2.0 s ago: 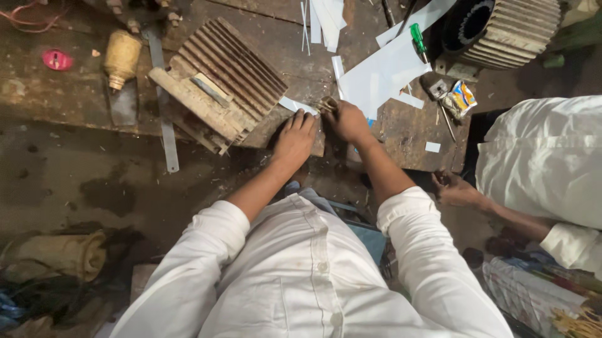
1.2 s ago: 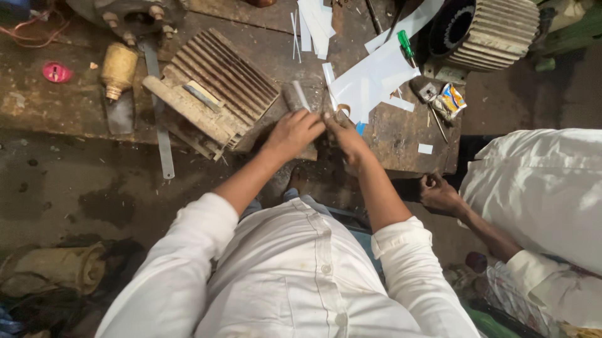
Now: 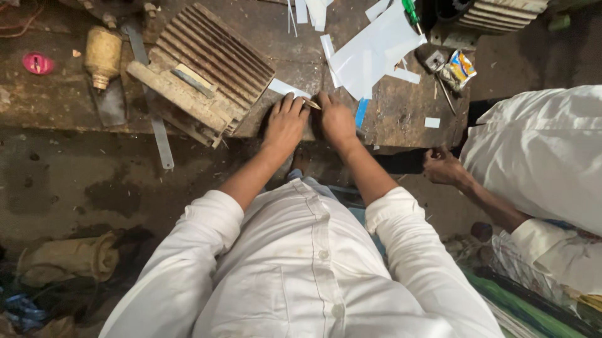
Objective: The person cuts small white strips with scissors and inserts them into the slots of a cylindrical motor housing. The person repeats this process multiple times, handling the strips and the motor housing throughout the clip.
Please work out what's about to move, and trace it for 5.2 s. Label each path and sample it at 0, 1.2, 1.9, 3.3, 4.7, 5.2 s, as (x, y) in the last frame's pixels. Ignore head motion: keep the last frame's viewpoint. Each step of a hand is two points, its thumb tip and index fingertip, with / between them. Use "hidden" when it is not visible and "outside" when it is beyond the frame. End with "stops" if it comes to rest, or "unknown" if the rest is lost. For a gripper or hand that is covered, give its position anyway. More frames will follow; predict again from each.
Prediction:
gold-handled scissors: (317, 105) (335, 81) stops
rusty finned motor housing: (205, 73) (205, 73) (230, 81) (223, 86) (193, 79) (202, 76)
small white strip: (288, 90) hidden (264, 114) hidden hidden hidden
left hand: (303, 120)/(305, 106) (307, 85)/(315, 73) (214, 64)/(211, 46) (194, 69)/(187, 58) (93, 42)/(102, 34) (134, 65)/(142, 62)
right hand: (321, 101)/(321, 90) (329, 86)/(339, 64) (258, 115)/(259, 104) (232, 118)/(233, 117) (230, 116)/(237, 106) (237, 138)/(236, 120)

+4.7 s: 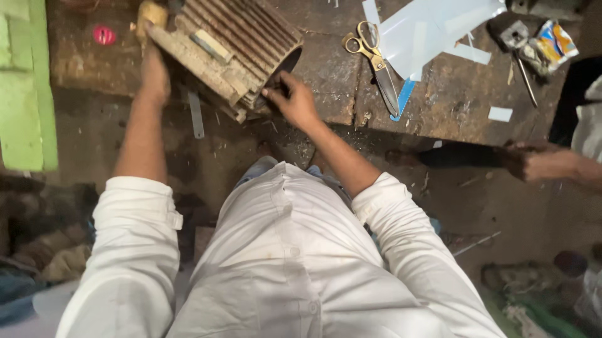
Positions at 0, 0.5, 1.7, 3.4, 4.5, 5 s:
rusty finned motor housing: (235, 54) (246, 52) (254, 25) hidden (262, 8) (262, 8)
small white strip: hidden hidden hidden (358, 67) (319, 133) (332, 136)
left hand: (143, 14)/(156, 8) (183, 39)/(194, 38) outside unknown
right hand: (265, 92)/(273, 82) (269, 115)/(270, 96) (269, 92)/(267, 87) (400, 49)/(402, 41) (339, 125)/(353, 114) (340, 122)/(344, 112)

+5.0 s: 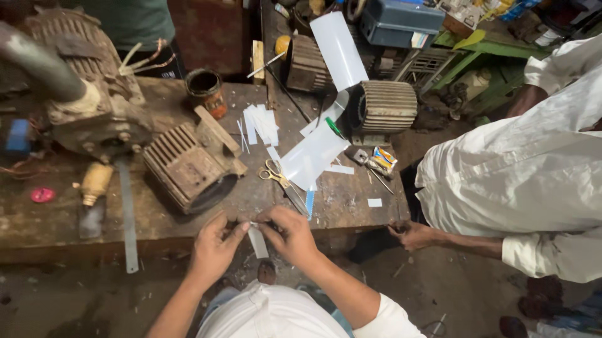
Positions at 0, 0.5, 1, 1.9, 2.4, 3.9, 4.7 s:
gold-handled scissors: (283, 182) (283, 182) (283, 182) (283, 182) (283, 182) (269, 204) (266, 188)
small white strip: (257, 240) (228, 229) (227, 240) (234, 237) (253, 240) (240, 212) (250, 200)
left hand: (247, 225)/(240, 224) (225, 238)/(221, 222) (219, 248)/(216, 226) (237, 223)/(239, 217) (256, 222)/(254, 219) (259, 225)/(261, 210) (262, 217)/(261, 210)
right hand: (260, 228)/(262, 220) (236, 229)/(239, 224) (243, 232)/(242, 225) (244, 227)/(252, 220) (265, 227)/(266, 221) (274, 208)/(271, 196) (270, 191)/(264, 183)

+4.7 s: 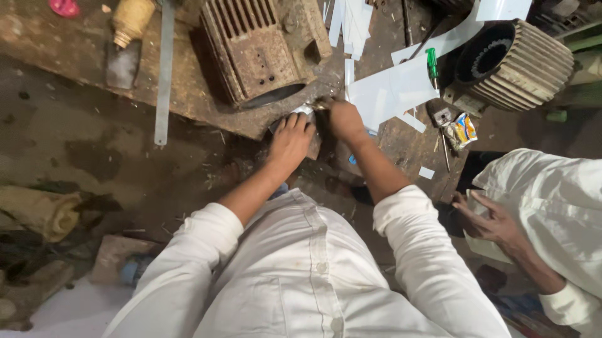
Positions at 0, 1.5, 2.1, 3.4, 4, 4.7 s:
gold-handled scissors: (325, 106) (348, 111) (345, 117) (334, 96) (341, 114) (341, 114)
small white strip: (301, 111) hidden (318, 112) (277, 108) (310, 121) hidden
left hand: (307, 135)/(308, 126) (321, 113)/(321, 107) (318, 112)/(316, 105) (303, 129)/(312, 119) (300, 112)/(300, 101) (192, 102)/(196, 95)
right hand: (325, 109)/(322, 96) (342, 114)/(353, 101) (323, 115)/(330, 110) (322, 99)/(334, 87) (306, 127)/(317, 110) (274, 100)/(281, 94)

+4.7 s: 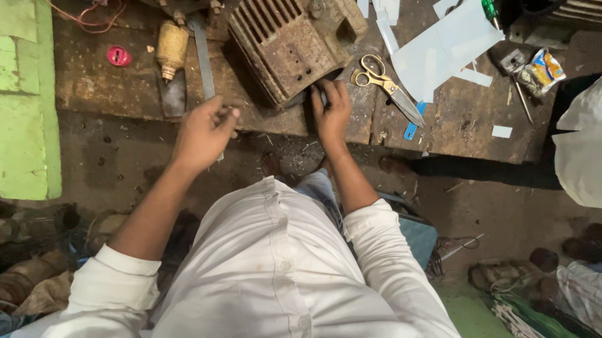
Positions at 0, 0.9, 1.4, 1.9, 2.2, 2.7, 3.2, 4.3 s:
rusty finned motor housing: (293, 47) (293, 47) (296, 47) (296, 55) (310, 35) (304, 36) (301, 37) (292, 48)
small white strip: (388, 36) (388, 36) (388, 36) (388, 36) (388, 36) hidden hidden (384, 22)
left hand: (239, 113)/(241, 105) (241, 83)/(234, 67) (260, 46)/(227, 4) (276, 89)/(233, 55) (301, 119)/(270, 86) (261, 78)/(254, 63) (268, 92)/(267, 71) (220, 119)/(210, 119)
right hand: (314, 90)/(320, 82) (312, 99)/(320, 90) (312, 96)/(318, 87) (354, 63)/(331, 59) (366, 40)/(350, 37) (367, 33)/(349, 36) (361, 38)/(347, 39) (375, 32)/(376, 12)

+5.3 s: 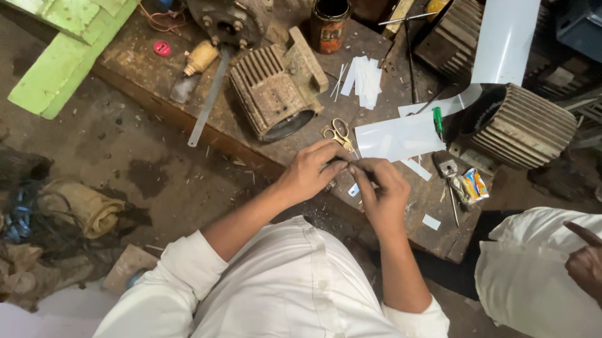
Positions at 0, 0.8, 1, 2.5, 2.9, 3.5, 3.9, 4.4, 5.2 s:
gold-handled scissors: (346, 143) (346, 143) (346, 143) (346, 143) (346, 143) (343, 142) (334, 160) (333, 164) (362, 156)
small white strip: (352, 163) (331, 206) (320, 202) (296, 169) (294, 193) (314, 133) (304, 149) (307, 151) (336, 154)
left hand: (344, 163)/(345, 154) (343, 188)/(340, 179) (332, 185)/(325, 178) (299, 165)/(300, 159) (302, 174)/(301, 168) (327, 154)/(331, 149) (313, 174)/(320, 160) (311, 180)/(319, 164) (332, 181)/(328, 173)
right hand: (354, 166)/(357, 162) (354, 189)/(356, 184) (340, 191)/(343, 185) (308, 169)/(313, 169) (315, 183)/(318, 179) (343, 152)/(356, 136) (336, 164)/(342, 154) (332, 169)/(335, 158) (344, 150)/(347, 148)

